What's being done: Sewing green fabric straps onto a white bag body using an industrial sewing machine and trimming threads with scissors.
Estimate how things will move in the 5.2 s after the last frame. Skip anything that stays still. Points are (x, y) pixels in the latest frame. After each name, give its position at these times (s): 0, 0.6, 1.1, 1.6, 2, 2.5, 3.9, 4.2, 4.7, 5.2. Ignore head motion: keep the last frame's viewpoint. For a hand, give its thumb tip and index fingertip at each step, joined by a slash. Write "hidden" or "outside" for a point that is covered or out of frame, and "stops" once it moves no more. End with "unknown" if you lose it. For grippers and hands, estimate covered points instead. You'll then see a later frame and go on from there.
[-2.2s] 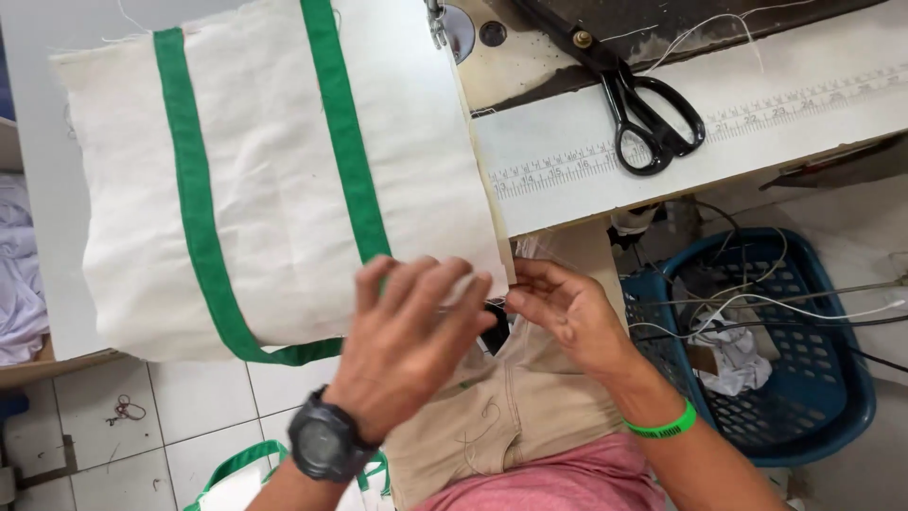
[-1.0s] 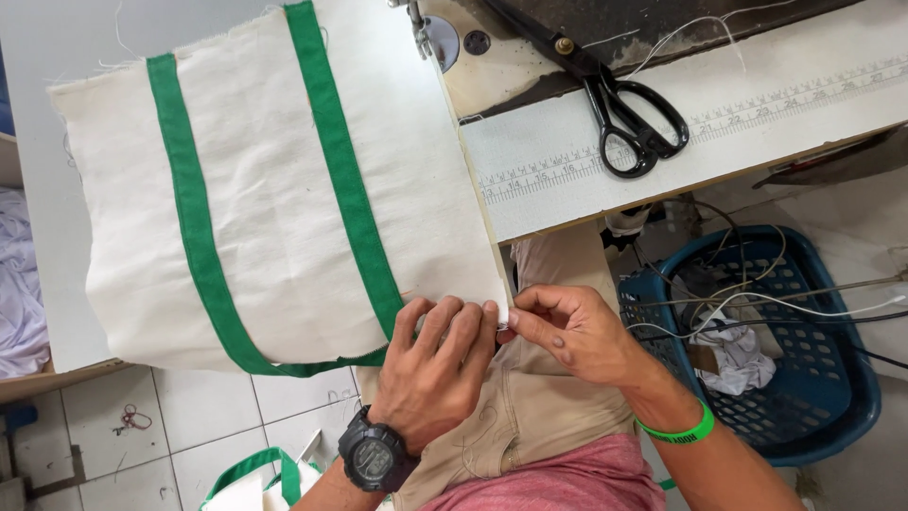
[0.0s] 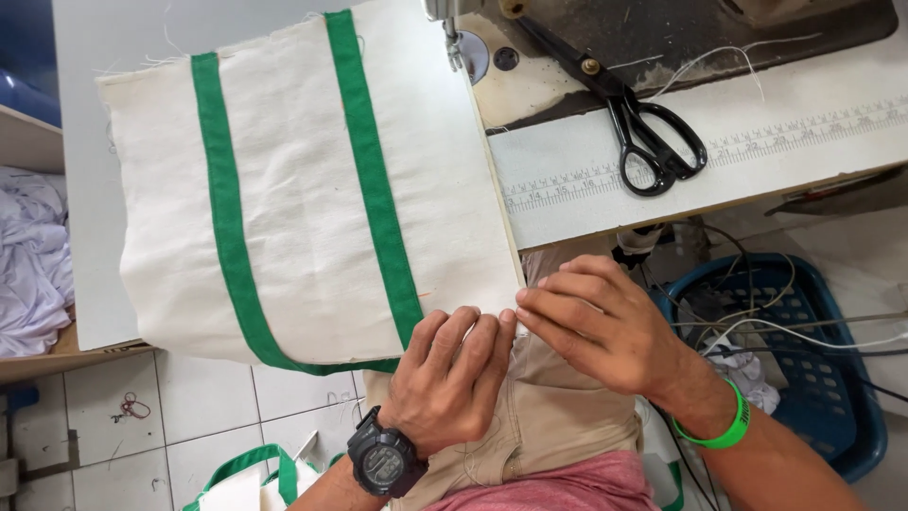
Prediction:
white canvas bag with green straps: (312, 190) (306, 187) (305, 186) (315, 211) (295, 218) (305, 206) (300, 172) (294, 168) (289, 166) (293, 151)
left hand: (500, 343)/(508, 312) (495, 331)/(497, 314) (496, 344)/(497, 323) (196, 349)/(181, 328) (140, 382)/(142, 358) (163, 364)/(170, 367) (483, 233)/(469, 168) (479, 236)/(468, 179) (477, 232)/(464, 174) (480, 228)/(464, 164)
right hand: (534, 321)/(521, 306) (532, 319)/(519, 309) (526, 327)/(512, 319) (518, 331)/(504, 318) (518, 331)/(505, 322) (517, 330)/(501, 319) (514, 314)/(504, 307) (501, 318)/(503, 313) (480, 282)/(489, 230) (471, 284)/(486, 234)

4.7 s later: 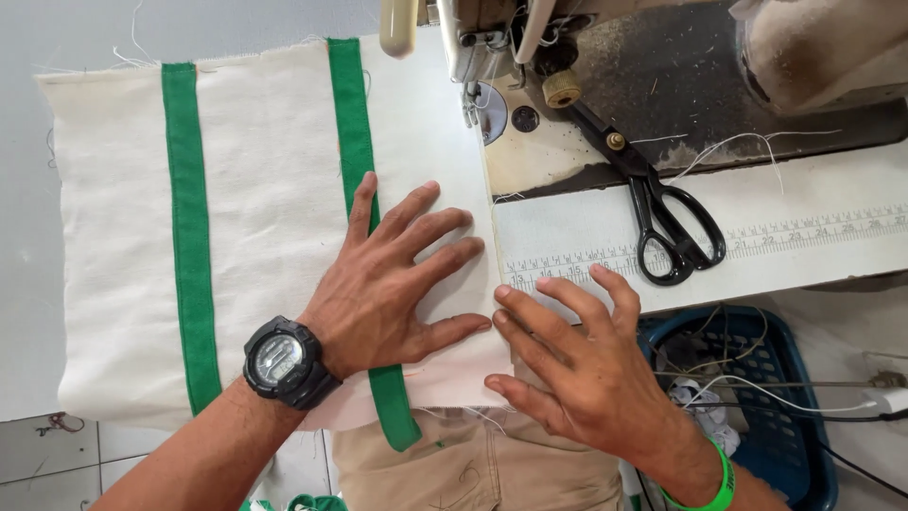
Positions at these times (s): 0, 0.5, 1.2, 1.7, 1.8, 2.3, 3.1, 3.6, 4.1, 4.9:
white canvas bag with green straps: (277, 234) (282, 214) (280, 169) (279, 139) (282, 151) (295, 173) (293, 168) (294, 163) (294, 158) (304, 116)
left hand: (486, 320)/(475, 252) (489, 316)/(476, 240) (479, 250)/(466, 178) (469, 213)/(466, 171) (472, 226)/(475, 211) (505, 315)/(493, 303) (495, 314)/(503, 313) (492, 304)/(486, 273) (491, 304)/(483, 267) (492, 265)/(485, 235)
right hand: (486, 377)/(499, 318) (477, 381)/(495, 321) (467, 279)/(493, 246) (526, 265)/(525, 221) (550, 295)/(553, 267) (520, 328)/(521, 306) (526, 333)/(518, 312) (520, 342)/(509, 316) (520, 337)/(506, 313) (513, 303)/(512, 274)

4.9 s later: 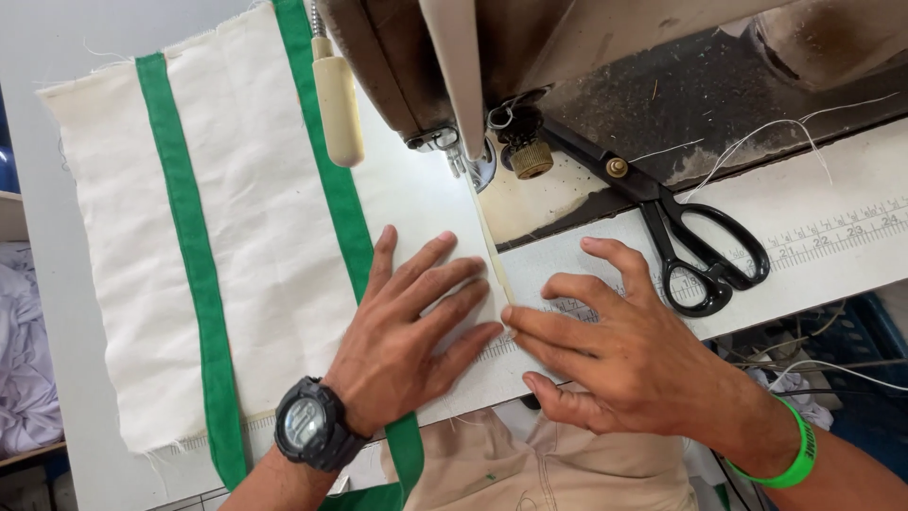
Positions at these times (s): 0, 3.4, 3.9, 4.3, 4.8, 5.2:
white canvas bag with green straps: (277, 220) (213, 113) (208, 111) (193, 310) (311, 403) (326, 428)
left hand: (496, 327)/(484, 297) (430, 161)/(419, 139) (399, 144)/(399, 124) (326, 266)/(272, 211) (436, 336)/(370, 251) (498, 339)/(470, 265)

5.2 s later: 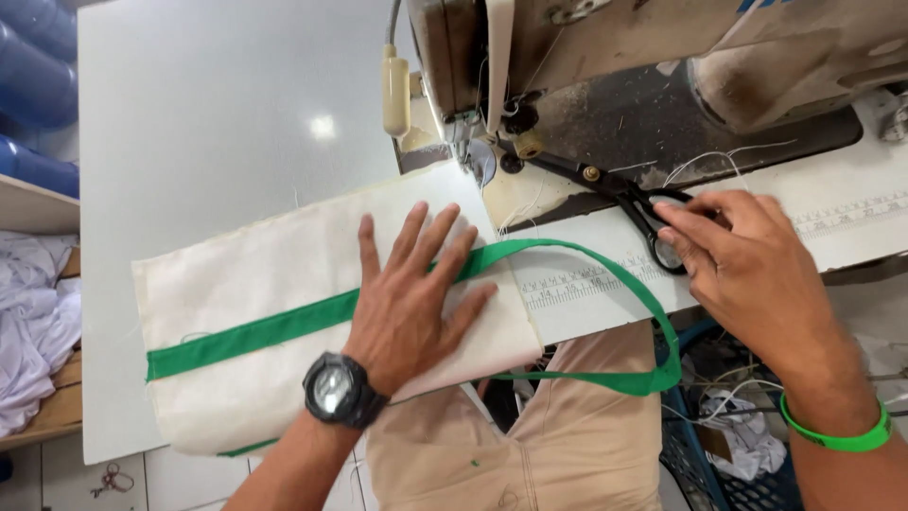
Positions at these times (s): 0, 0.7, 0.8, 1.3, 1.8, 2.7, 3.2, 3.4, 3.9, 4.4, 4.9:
white canvas bag with green straps: (340, 355) (346, 350) (344, 353) (335, 348) (326, 335) (330, 321) (325, 306) (329, 304) (329, 319) (338, 325) (359, 330)
left hand: (491, 291)/(472, 230) (428, 257)/(470, 232) (450, 259)/(471, 267) (485, 287)/(489, 229) (475, 274)/(473, 209) (483, 274)/(471, 211) (474, 244)/(462, 181) (470, 228)/(458, 164) (476, 314)/(466, 262) (545, 483)/(516, 382) (522, 450)/(521, 434)
right hand: (673, 236)/(665, 196) (479, 415)/(459, 332) (438, 467)/(406, 383) (502, 323)/(508, 287) (486, 324)/(493, 289) (485, 317)/(492, 279) (477, 278)/(485, 242) (475, 264)/(481, 228) (559, 426)/(553, 377) (526, 420)/(531, 433) (565, 410)/(565, 402)

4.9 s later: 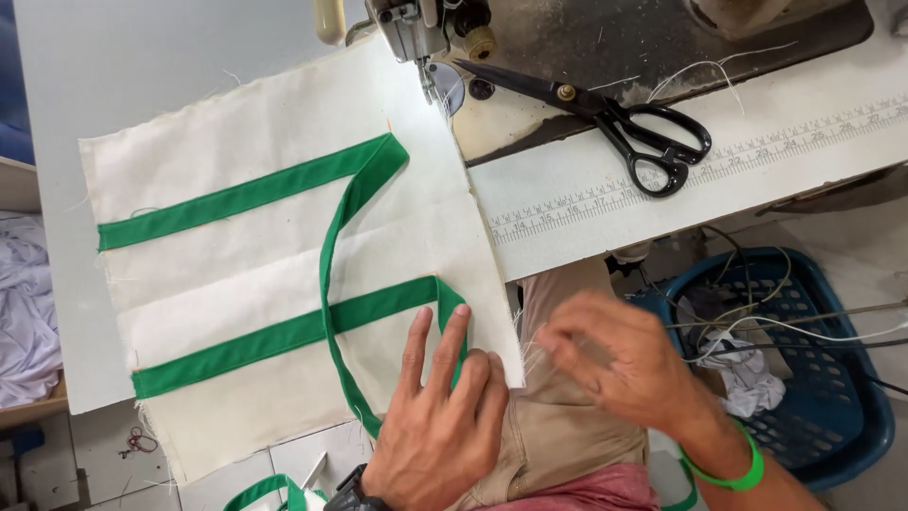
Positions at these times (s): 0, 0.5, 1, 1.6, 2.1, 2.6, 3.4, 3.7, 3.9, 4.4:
white canvas bag with green straps: (305, 263) (301, 256) (304, 255) (295, 249) (275, 229) (274, 187) (254, 116) (254, 114) (263, 118) (269, 118)
left hand: (485, 380)/(489, 368) (495, 402)/(501, 375) (502, 400)/(496, 399) (506, 319)/(491, 305) (451, 254)/(445, 201) (442, 220)/(439, 169) (413, 131)/(406, 81) (437, 189)/(423, 150) (468, 247)/(451, 231) (457, 236)/(453, 235)
right hand: (535, 342)/(536, 336) (515, 283)/(498, 275) (507, 287)/(486, 278) (501, 281)/(490, 278) (486, 288)/(474, 278) (483, 300)/(468, 250) (470, 254)/(438, 152) (530, 253)/(514, 184) (519, 256)/(516, 235) (484, 251)/(480, 231)

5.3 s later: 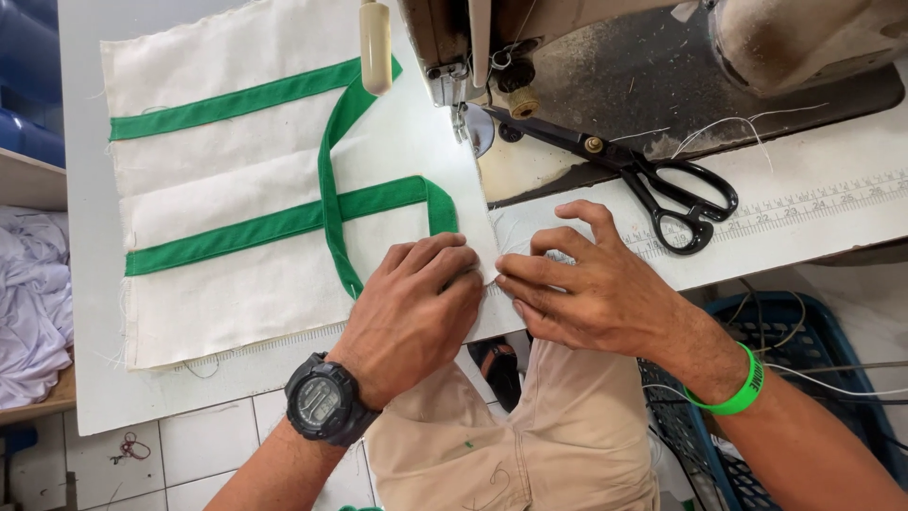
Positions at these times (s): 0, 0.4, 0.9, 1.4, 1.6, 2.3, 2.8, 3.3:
white canvas bag with green straps: (298, 153) (295, 152) (302, 150) (305, 143) (304, 144) (305, 130) (296, 102) (281, 71)
left hand: (480, 286)/(478, 282) (471, 271)/(466, 247) (471, 273)/(479, 250) (471, 271)/(478, 250) (474, 265)/(471, 241) (470, 253)/(477, 232) (459, 225)/(469, 203) (447, 192)/(456, 175)
right hand: (510, 286)/(502, 278) (510, 287)/(501, 278) (507, 291)/(503, 276) (504, 284)/(501, 272) (505, 286)/(502, 274) (503, 276)/(503, 259) (498, 252)/(498, 228) (490, 228)/(492, 196)

